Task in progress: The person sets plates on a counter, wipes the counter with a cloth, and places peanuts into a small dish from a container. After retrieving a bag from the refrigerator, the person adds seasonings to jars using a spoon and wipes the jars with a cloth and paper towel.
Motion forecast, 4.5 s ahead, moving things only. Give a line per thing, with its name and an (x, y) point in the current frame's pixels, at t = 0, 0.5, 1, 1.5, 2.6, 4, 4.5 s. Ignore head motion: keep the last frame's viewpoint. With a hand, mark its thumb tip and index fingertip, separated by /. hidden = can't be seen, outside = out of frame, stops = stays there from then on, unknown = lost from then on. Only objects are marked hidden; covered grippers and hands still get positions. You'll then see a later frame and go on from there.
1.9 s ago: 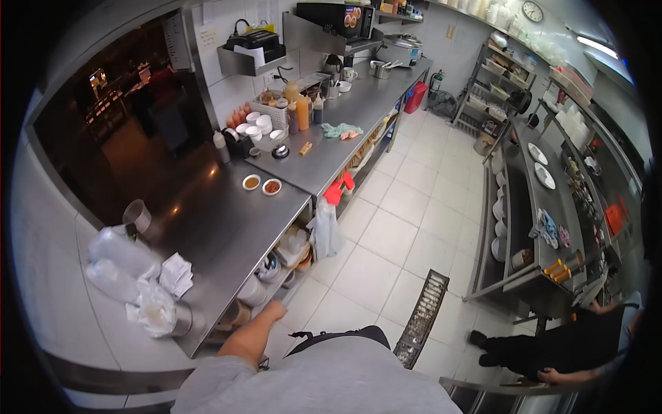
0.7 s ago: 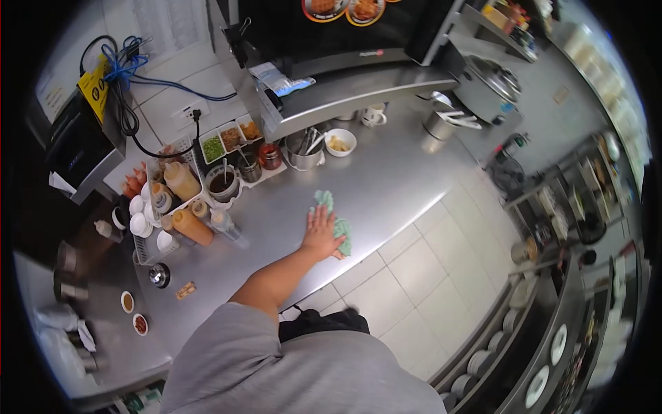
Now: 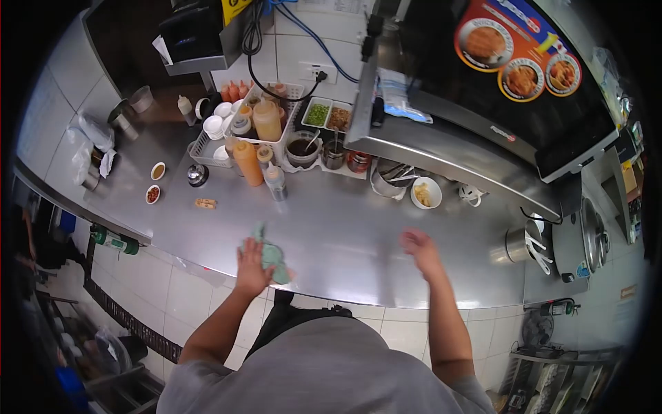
green cloth: (272, 256) (258, 244) (260, 245) (245, 235) stops
pink cloth: (290, 274) (273, 262) (275, 261) (238, 258) stops
glass jar of dark seasoning: (333, 154) (333, 147) (327, 210) (324, 223) (321, 214) (328, 208) (335, 236)
metal spoon: hidden hidden hidden hidden (329, 208) (351, 187) (356, 204)
left hand: (277, 268)/(265, 243) (262, 256)/(249, 231) (263, 259)/(251, 231) (328, 242)/(321, 209) (326, 230)/(318, 190) (320, 228)/(321, 180) (318, 252)/(340, 221)
right hand: (402, 242)/(404, 231) (319, 150)/(345, 140) (311, 213)/(336, 197) (320, 223)/(321, 212) (328, 221)/(332, 217) (377, 173)/(373, 175) (370, 179)/(367, 182)

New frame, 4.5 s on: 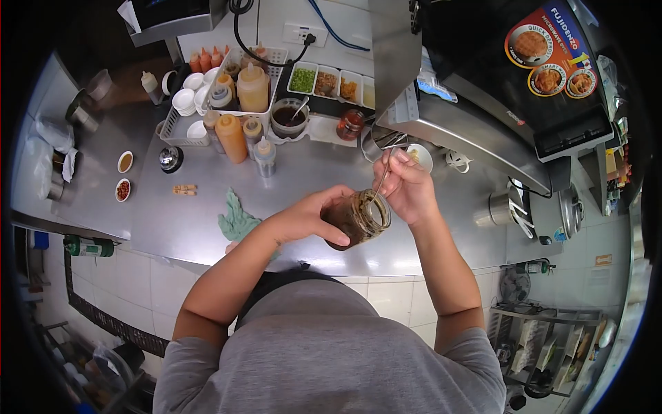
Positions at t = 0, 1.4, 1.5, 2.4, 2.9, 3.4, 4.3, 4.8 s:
glass jar of dark seasoning: (355, 218) (334, 196) (334, 197) (326, 182) (330, 186) (325, 196) (319, 189) (332, 194)
metal spoon: (381, 184) (368, 183) (365, 188) (369, 191) (369, 180) (355, 193) (362, 207) (369, 207)
left hand: (346, 240)/(360, 201) (310, 162)/(345, 180) (312, 165)/(345, 183) (289, 165)/(315, 164) (294, 162)/(323, 166) (296, 158)/(323, 167) (287, 164)/(314, 169) (300, 166)/(326, 173)
right hand: (397, 157)/(392, 160) (401, 197)/(401, 196) (394, 204)/(387, 198) (416, 204)/(413, 202) (394, 182)/(388, 182) (393, 224)/(378, 199) (402, 235)/(388, 221) (402, 230)/(387, 214)

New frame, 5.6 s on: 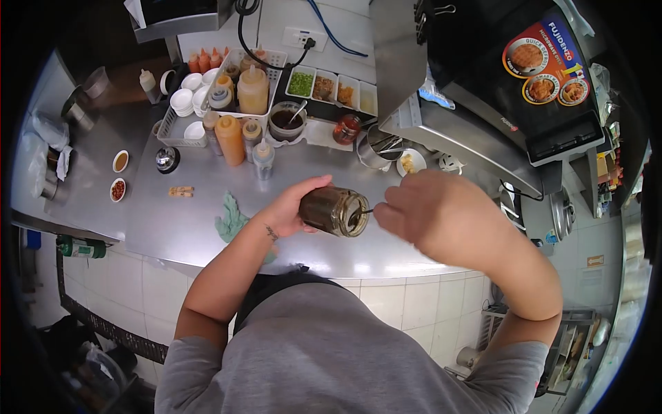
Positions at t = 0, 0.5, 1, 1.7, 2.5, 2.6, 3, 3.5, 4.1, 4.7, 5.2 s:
green cloth: (231, 220) (231, 220) (231, 220) (231, 220) (231, 220) (231, 220) (231, 220) (336, 225) (394, 212) (346, 186) (300, 216)
pink cloth: (231, 251) (231, 251) (231, 251) (231, 251) (231, 251) (231, 251) (231, 251) (297, 245) (398, 231) (385, 219) (385, 219)
glass jar of dark seasoning: (334, 211) (324, 207) (327, 203) (333, 198) (334, 186) (330, 184) (322, 172) (322, 172) (322, 172) (334, 157) (332, 189)
metal spoon: (366, 212) (362, 215) (375, 215) (373, 193) hidden hidden hidden hidden hidden hidden hidden
left hand: (325, 173)/(335, 193) (305, 175)/(325, 186) (307, 177)/(331, 189) (309, 178)/(333, 183) (341, 208)/(333, 170) (337, 203)/(328, 168) (309, 201)/(291, 169) (334, 209)/(337, 214) (324, 188)/(312, 157) (345, 182)/(334, 145) (322, 233)/(334, 178)
right hand: (408, 228)/(397, 214) (395, 216)/(389, 215) (407, 237)/(396, 223) (417, 217)/(406, 210) (408, 152)/(414, 149) (399, 152)/(408, 145) (388, 198)/(394, 181) (358, 225)/(352, 214) (410, 194)/(405, 197) (343, 207)/(348, 194) (304, 208)/(367, 154)

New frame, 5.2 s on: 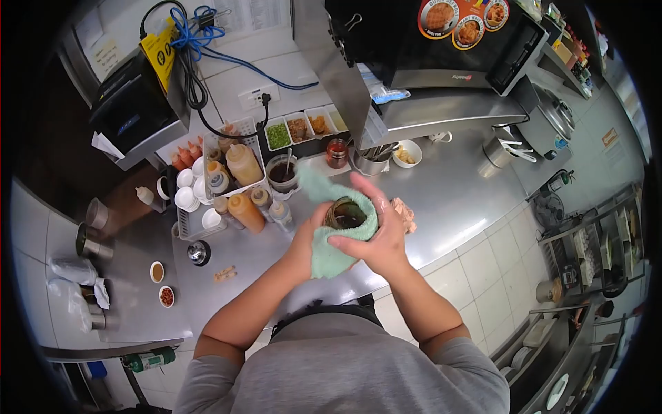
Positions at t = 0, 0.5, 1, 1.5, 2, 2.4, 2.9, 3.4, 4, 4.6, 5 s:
green cloth: (333, 248) (354, 222) (444, 178) (431, 188) (466, 181) (453, 197) (434, 207) (413, 193) (407, 190) (419, 165) (411, 169)
glass jar of dark seasoning: (348, 215) (363, 217) (418, 211) (415, 173) (455, 203) (440, 173) (431, 180) (409, 206) (384, 187) (418, 189) (424, 193)
left hand: (357, 253)/(344, 205) (367, 253)/(361, 212) (431, 231)/(414, 189) (430, 187)/(406, 162) (472, 229)/(454, 183) (456, 196)/(438, 161) (445, 194)/(414, 164) (432, 214)/(411, 183) (407, 194)/(378, 179) (424, 184)/(409, 165) (448, 200)/(420, 173)
right hand: (333, 242)/(359, 175) (351, 227)/(358, 177) (452, 166)/(437, 145) (433, 188)/(439, 151) (466, 175)/(440, 149) (454, 192)/(455, 137) (446, 191)/(441, 160) (404, 187)/(394, 189) (428, 182)/(408, 159) (436, 167)/(411, 159) (431, 166)/(413, 169)

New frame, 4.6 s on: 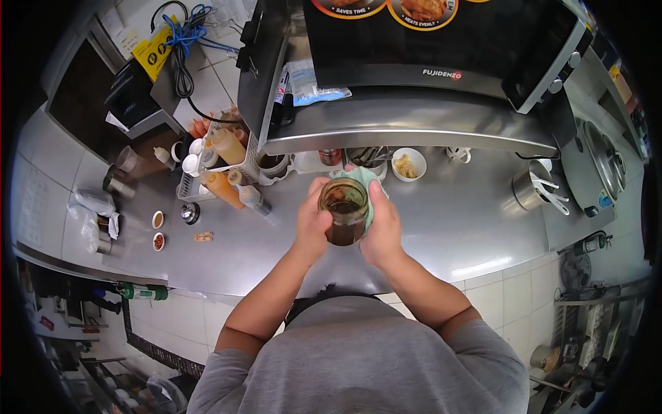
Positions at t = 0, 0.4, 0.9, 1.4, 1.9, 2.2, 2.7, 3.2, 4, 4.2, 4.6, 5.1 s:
green cloth: (365, 182) (353, 185) (338, 251) (352, 215) (352, 224) (332, 231) stops
glass jar of dark seasoning: (343, 210) (349, 217) (338, 210) (334, 205) (300, 228) (297, 227) (297, 227) (297, 221) (298, 213) (291, 199) (294, 184) (277, 229)
white paper towel: hidden hidden hidden hidden hidden hidden hidden (249, 217) (305, 225) (301, 204) (300, 193) (291, 251)
left hand: (334, 207)/(340, 180) (374, 234)/(344, 192) (359, 223)/(327, 186) (348, 240)/(330, 173) (316, 242)/(292, 217) (299, 245)/(272, 222) (251, 269)/(245, 259) (195, 241)/(247, 225) (305, 228)/(293, 204) (302, 221)/(283, 192) (305, 214)/(278, 175) (273, 272)/(296, 210)
right hand: (372, 189)/(357, 173) (369, 187)/(349, 185) (352, 201)/(336, 199) (348, 218)/(348, 178) (351, 234)/(354, 206) (336, 239)/(321, 188) unknown

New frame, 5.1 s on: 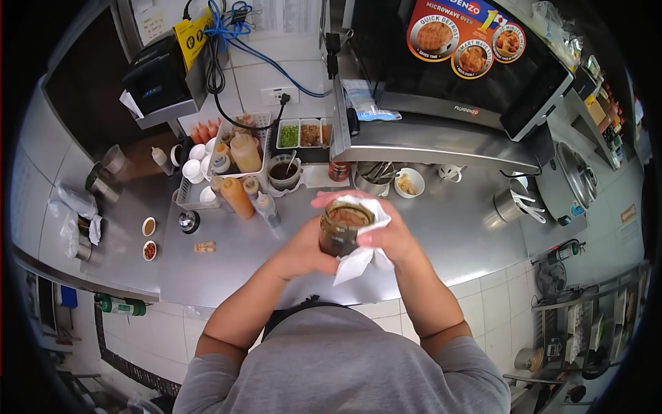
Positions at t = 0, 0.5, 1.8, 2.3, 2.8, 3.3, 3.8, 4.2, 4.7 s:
glass jar of dark seasoning: (344, 228) (322, 242) (313, 221) (296, 222) (308, 232) (309, 213) (301, 211) (311, 243) (277, 243)
white paper towel: (364, 246) (396, 192) (337, 227) (343, 217) (333, 209) (320, 194) (319, 208) (328, 245) (333, 199)
left hand: (347, 267)/(360, 212) (324, 284)/(335, 223) (322, 243)/(305, 197) (315, 244)/(289, 203) (325, 259)/(303, 211) (319, 228)/(294, 189) (321, 227)/(294, 186) (308, 283)/(327, 221) (286, 279)/(286, 227)
right hand: (359, 236)/(332, 199) (382, 197)/(383, 166) (351, 243)/(336, 222) (347, 218)/(340, 193) (332, 211)/(332, 197) (319, 203)/(318, 190) (313, 223)/(310, 208) (331, 254)/(327, 244) (353, 224)/(358, 214)

